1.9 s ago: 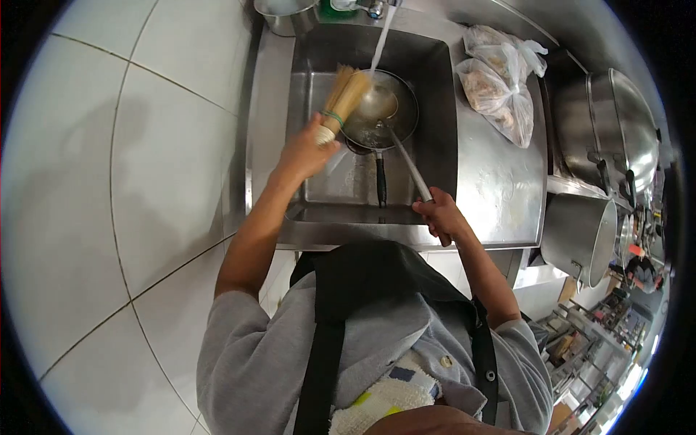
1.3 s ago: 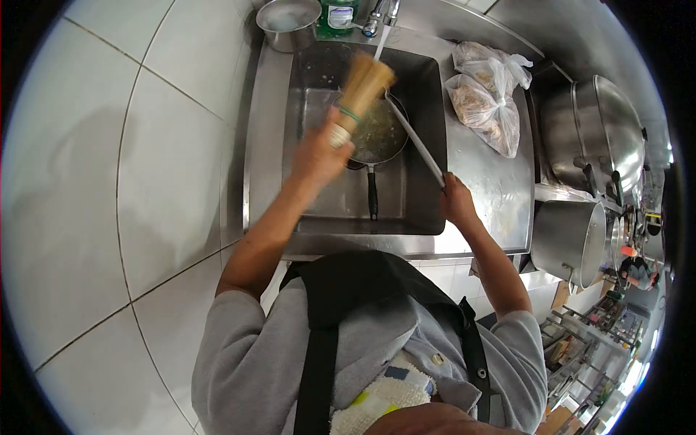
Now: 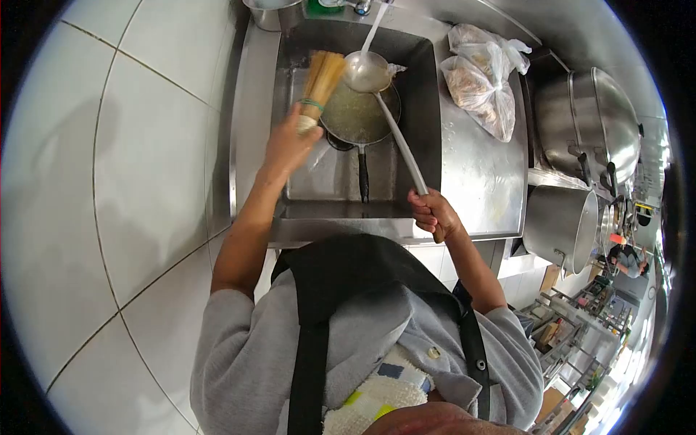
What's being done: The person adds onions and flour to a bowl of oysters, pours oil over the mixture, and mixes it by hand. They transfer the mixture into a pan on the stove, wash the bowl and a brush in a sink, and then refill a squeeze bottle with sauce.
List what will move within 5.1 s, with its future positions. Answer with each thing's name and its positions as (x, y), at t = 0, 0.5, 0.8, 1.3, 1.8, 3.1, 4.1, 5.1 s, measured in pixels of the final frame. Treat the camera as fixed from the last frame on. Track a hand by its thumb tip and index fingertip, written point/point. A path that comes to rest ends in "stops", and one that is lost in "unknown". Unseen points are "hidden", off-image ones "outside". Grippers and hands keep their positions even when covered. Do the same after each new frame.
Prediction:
bamboo wok brush: (319, 89) (320, 59) (323, 70) (300, 72) (305, 108) (302, 110) (304, 88) (352, 110)
long metal ladle with wooden grip: (398, 139) (397, 139) (390, 139) (415, 142) (502, 199) (495, 192) stops
red frying pan with black interior: (360, 110) (360, 110) (360, 110) (360, 110) (360, 110) (339, 107) (344, 95) (336, 94)
left hand: (319, 128)/(293, 103) (326, 106)/(311, 74) (321, 115)/(310, 85) (309, 111)/(281, 90) (327, 134)/(303, 113) (317, 139)/(305, 127) (338, 113)/(334, 102) (356, 125)/(354, 109)
right hand: (415, 196)/(417, 200) (445, 166)/(413, 192) (416, 182)/(411, 199) (423, 217)/(430, 219) (469, 236)/(476, 241) (341, 170)/(348, 177) (379, 147)/(385, 160) (375, 146)/(382, 156)

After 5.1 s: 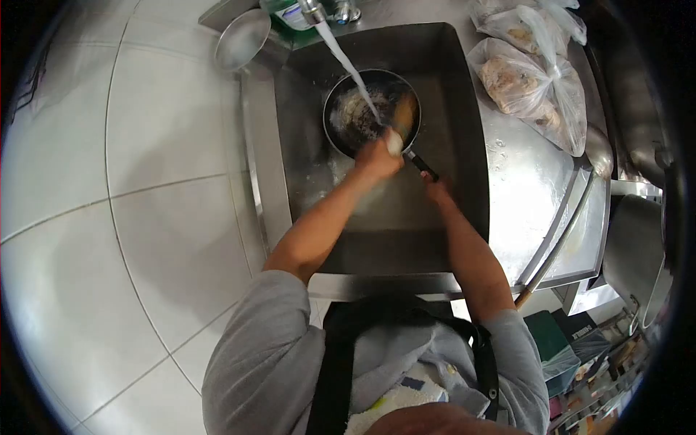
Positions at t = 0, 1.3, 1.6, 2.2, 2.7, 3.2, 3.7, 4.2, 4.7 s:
bamboo wok brush: (400, 123) (256, 160) (256, 160) (256, 160) (256, 160) hidden hidden hidden hidden
long metal ladle with wooden grip: (575, 215) (575, 215) (575, 215) (575, 215) (571, 233) hidden hidden hidden hidden
red frying pan with black interior: (372, 114) (365, 158) (408, 154) (572, 336) (561, 425) hidden hidden hidden hidden
chrome faucet handle: (345, 13) (319, 19) (345, 14) (345, 14) (345, 14) hidden hidden hidden hidden
left hand: (388, 159)/(383, 138) (323, 39)/(324, 34) (297, 96)/(308, 84) (466, 335)/(474, 321) (570, 271)/(563, 271) unknown
right hand: (422, 172)/(436, 178) (398, 218)/(399, 225) (418, 272)/(426, 263) outside outside (567, 425)/(569, 422) (622, 378)/(622, 376) unknown

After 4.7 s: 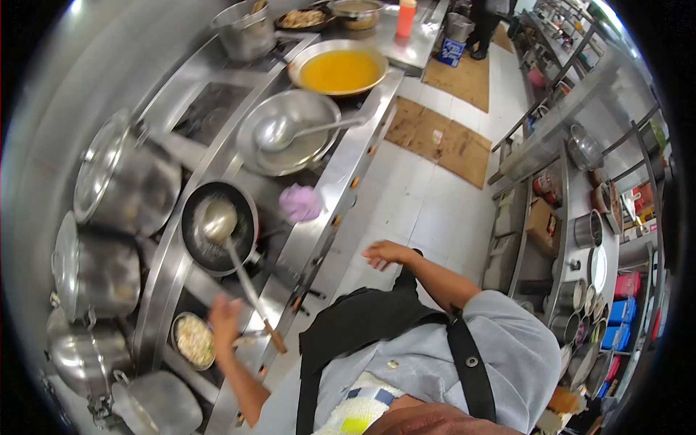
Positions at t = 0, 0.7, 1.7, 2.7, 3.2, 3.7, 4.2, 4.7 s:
squeeze bottle of red sauce: (406, 16) (406, 16) (409, 14) (407, 12) (407, 14) (409, 12) (411, 13) (444, 18)
left hand: (236, 300)/(226, 295) (453, 52)/(441, 46) (417, 8)/(400, 0) (415, 9)/(401, 1) (417, 8)/outside (420, 5)/outside (420, 5)/outside (449, 9)/(435, 3)
right hand: (363, 253)/(367, 256) (466, 53)/(465, 52) outside outside outside outside (416, 3)/outside (449, 3)/outside

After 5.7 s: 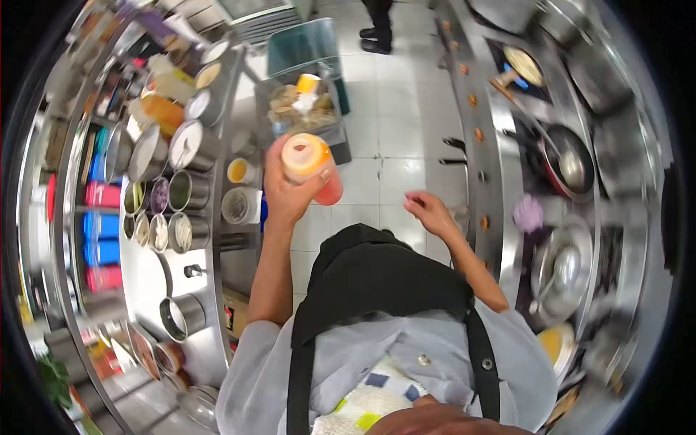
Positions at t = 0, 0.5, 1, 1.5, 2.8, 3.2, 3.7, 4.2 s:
squeeze bottle of red sauce: (313, 170) (320, 32) outside outside outside stops
left hand: (337, 176)/(302, 141) (331, 31)/(308, 15) outside outside outside outside outside outside
right hand: (406, 204)/(407, 197) (404, 72)/(408, 72) outside outside outside outside outside outside

